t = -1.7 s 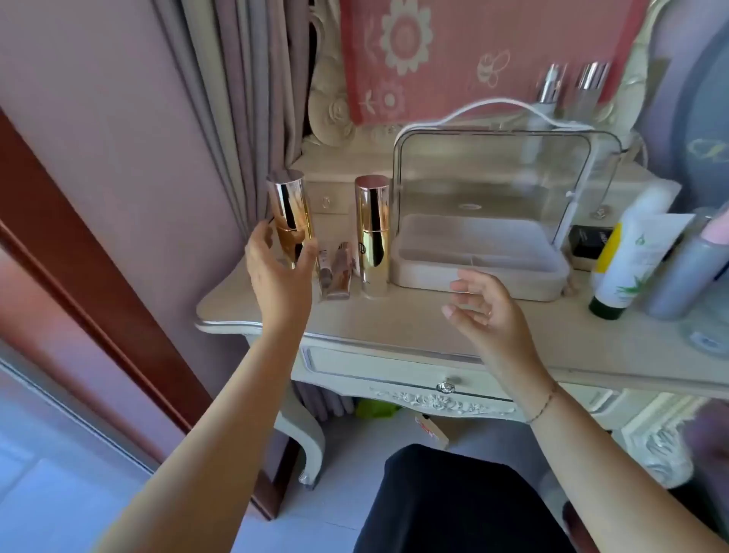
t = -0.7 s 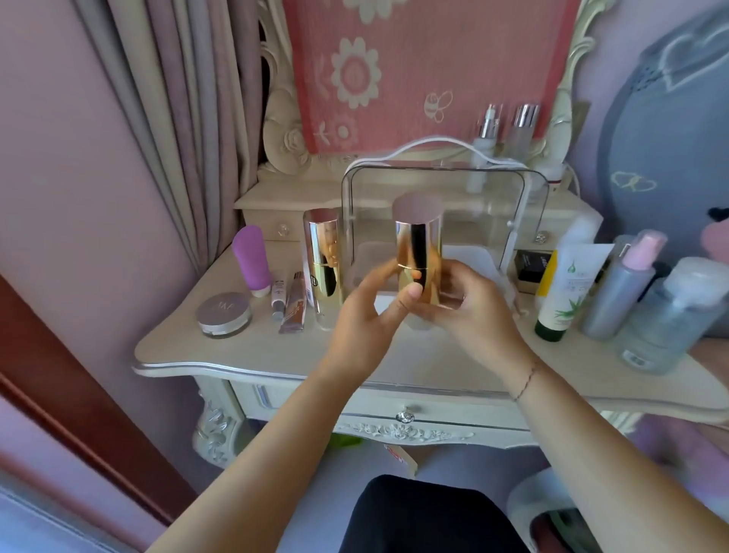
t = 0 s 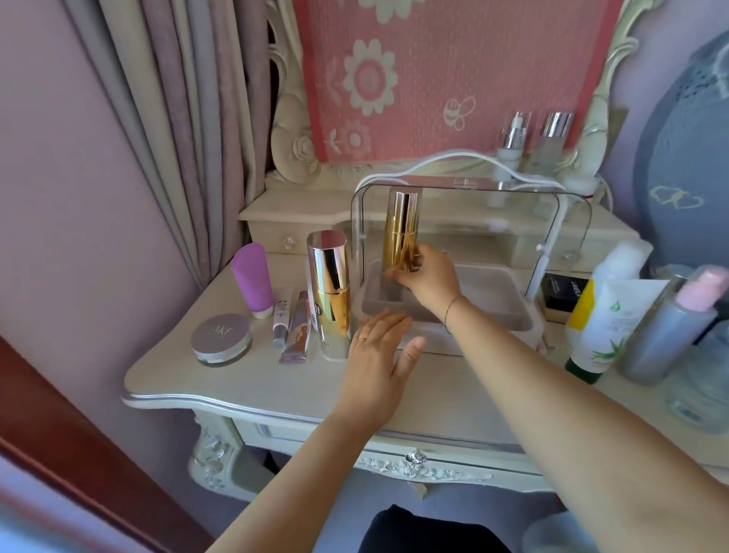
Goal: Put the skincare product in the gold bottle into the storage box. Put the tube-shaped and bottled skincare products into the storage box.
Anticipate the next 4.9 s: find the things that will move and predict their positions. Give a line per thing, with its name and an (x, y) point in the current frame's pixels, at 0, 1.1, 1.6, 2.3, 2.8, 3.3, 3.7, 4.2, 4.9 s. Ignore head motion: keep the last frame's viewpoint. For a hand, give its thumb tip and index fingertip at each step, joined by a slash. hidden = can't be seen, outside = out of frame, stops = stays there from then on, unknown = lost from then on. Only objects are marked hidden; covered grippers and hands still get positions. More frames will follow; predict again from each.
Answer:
gold bottle with black emblem: (330, 294) (330, 294) (332, 295) (448, 255) (421, 249) stops
white aloe tube with green cap: (611, 328) (611, 328) (611, 328) (611, 328) (611, 328) (611, 328) (611, 328) (604, 325) (485, 257)
left hand: (421, 335)/(411, 316) (388, 328)/(383, 316) (354, 300)/(334, 295) (411, 322)/(401, 305) (403, 330)/(397, 313) stops
right hand: (384, 270)/(398, 257) (426, 289)/(432, 278) (408, 329)/(411, 313) (422, 282)/(441, 250) (407, 267)/(419, 249) (411, 268)/(427, 246) (580, 343)/(606, 332) (578, 344)/(608, 326) (454, 273)/(483, 261)

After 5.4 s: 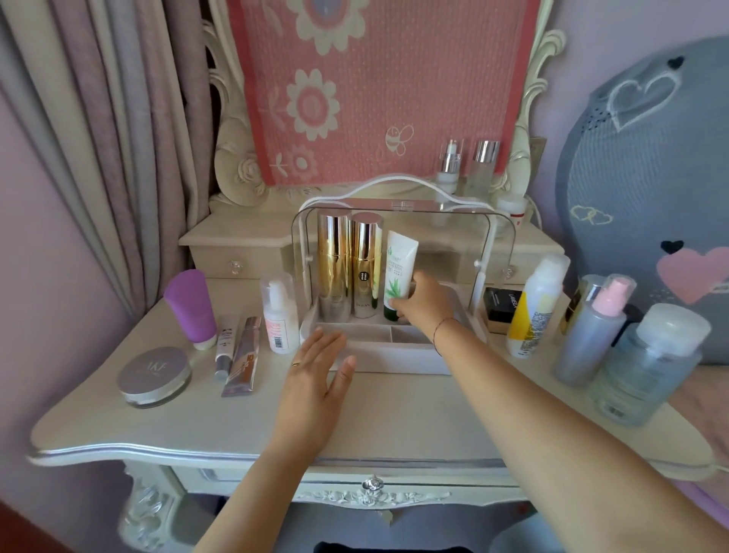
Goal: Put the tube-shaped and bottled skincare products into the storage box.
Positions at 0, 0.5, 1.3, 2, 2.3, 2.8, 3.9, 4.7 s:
frosted spray bottle with pink cap: (592, 334) (592, 334) (592, 334) (587, 336) (574, 325) (428, 284) (414, 266) (414, 266)
wide clear bottle with white cap: (647, 366) (647, 366) (647, 366) (647, 366) (647, 366) (647, 366) (647, 366) (558, 347)
left hand: (350, 355)/(345, 332) (349, 356)/(345, 334) (349, 359)/(346, 339) (351, 359)/(346, 337) (351, 358)/(347, 337) (349, 355)/(345, 335) (350, 356)/(346, 335) (383, 360)/(383, 340)
right hand: (389, 297)/(403, 282) (395, 289)/(404, 280) (610, 282)/(619, 261) (579, 325)/(576, 293) (574, 321)/(567, 274) (423, 281)/(431, 240) (484, 325)/(498, 305) (509, 376)/(552, 341)

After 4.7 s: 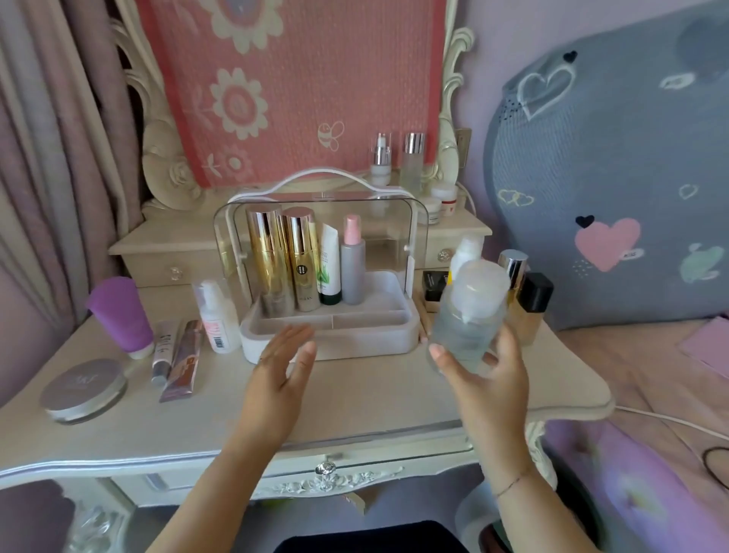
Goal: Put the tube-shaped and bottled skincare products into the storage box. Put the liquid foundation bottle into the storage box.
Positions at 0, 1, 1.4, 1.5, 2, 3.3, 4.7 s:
wide clear bottle with white cap: (469, 315) (376, 265) (379, 258) (378, 258) stops
white and yellow spray can: (465, 258) (465, 258) (465, 258) (465, 258) (465, 258) (296, 266) (297, 273)
left hand: (315, 345)/(319, 327) (359, 253)/(379, 270) (370, 255)/(386, 274) (368, 254)/(385, 276) (311, 312)/(320, 322) (288, 336)/(301, 330) (287, 336)/(300, 330)
right hand: (428, 345)/(466, 311) (368, 298)/(379, 273) (368, 278)/(382, 280) (364, 280)/(378, 277) (437, 294)/(438, 278) (285, 280)/(301, 266) (501, 248)/(522, 228)

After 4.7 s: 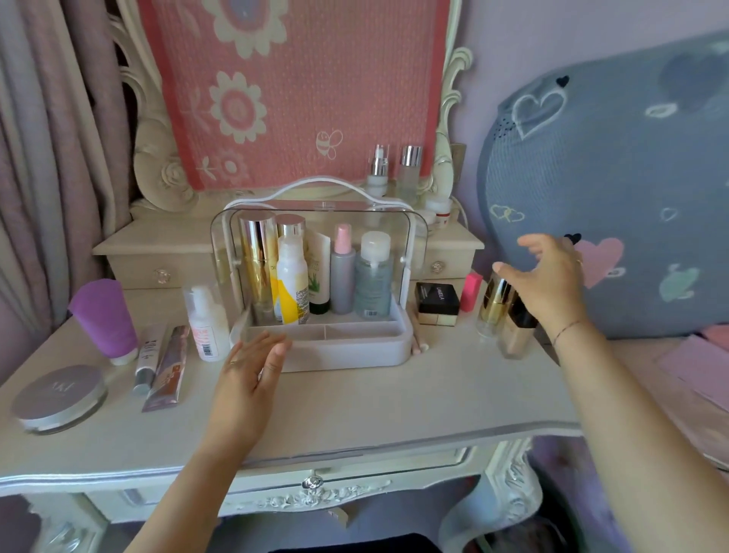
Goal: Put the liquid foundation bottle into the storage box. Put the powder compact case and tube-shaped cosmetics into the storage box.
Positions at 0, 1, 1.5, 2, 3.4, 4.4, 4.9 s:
small glass bottle with gold cap: (496, 303) (449, 323) (340, 283) (321, 289) stops
foundation bottle with black cap: (518, 328) (518, 328) (518, 328) (518, 328) (383, 293) (341, 294) (340, 290)
left hand: (280, 346)/(293, 340) (282, 346)/(294, 341) (282, 346)/(294, 340) (281, 341)/(294, 336) (282, 345)/(294, 341) (282, 343)/(296, 337) (103, 373)/(50, 353)
right hand: (496, 264)/(517, 245) (434, 328)/(455, 324) (326, 291)/(344, 282) (321, 303)/(330, 305) (378, 302)/(388, 300) (343, 303)/(354, 297) (351, 345)/(358, 323)

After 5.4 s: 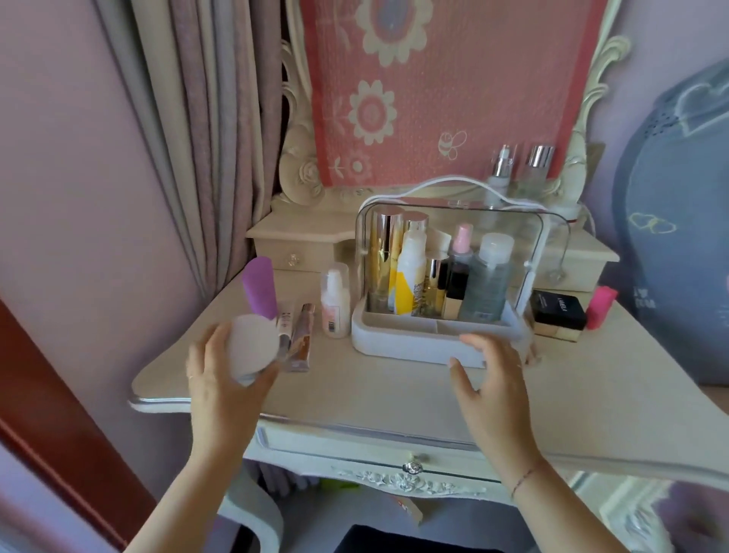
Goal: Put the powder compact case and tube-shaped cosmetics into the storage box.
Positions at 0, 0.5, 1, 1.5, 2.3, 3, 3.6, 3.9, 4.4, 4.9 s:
round silver powder compact: (249, 347) (507, 300) (500, 305) (498, 303) (490, 312) stops
slim white tube with silver cap: (285, 328) hidden hidden hidden hidden (286, 326) (363, 332) (398, 265) (371, 267) (377, 270)
left hand: (275, 361)/(228, 321) (506, 337)/(476, 284) (492, 325)/(481, 284) (485, 327)/(481, 284) (438, 314)/(444, 293) (277, 339)/(278, 336) (320, 365)/(325, 360) (364, 329)/(364, 317) (371, 354)/(371, 316) (372, 352)/(371, 316)
right hand: (451, 358)/(457, 338) (518, 305)/(520, 287) (529, 317)/(517, 298) (517, 323)/(513, 295) (500, 337)/(503, 311) (460, 355)/(449, 343) (377, 326)/(368, 320) (395, 260)/(398, 266) (372, 259)/(380, 276) (377, 288)/(382, 295)

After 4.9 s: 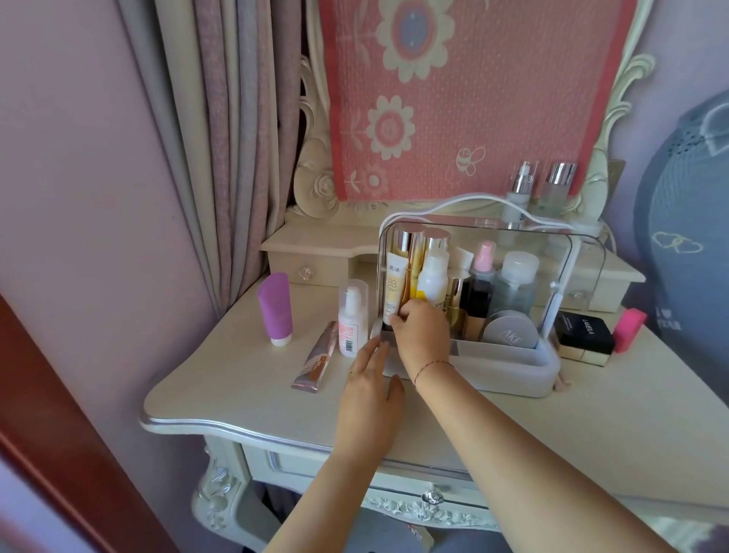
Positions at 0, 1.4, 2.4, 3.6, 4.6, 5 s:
shiny rose-gold tube: (316, 357) (278, 370) (416, 288) (405, 292) (408, 300) (408, 300)
left hand: (391, 375)/(388, 337) (298, 358)/(297, 351) (396, 373)/(386, 341) (396, 374)/(387, 340) (392, 370)/(384, 341) (367, 325)/(349, 311)
right hand: (393, 307)/(398, 314) (346, 391)/(344, 351) (422, 291)/(423, 299) (411, 310)/(423, 322) (416, 306)/(423, 296) (434, 354)/(433, 347)

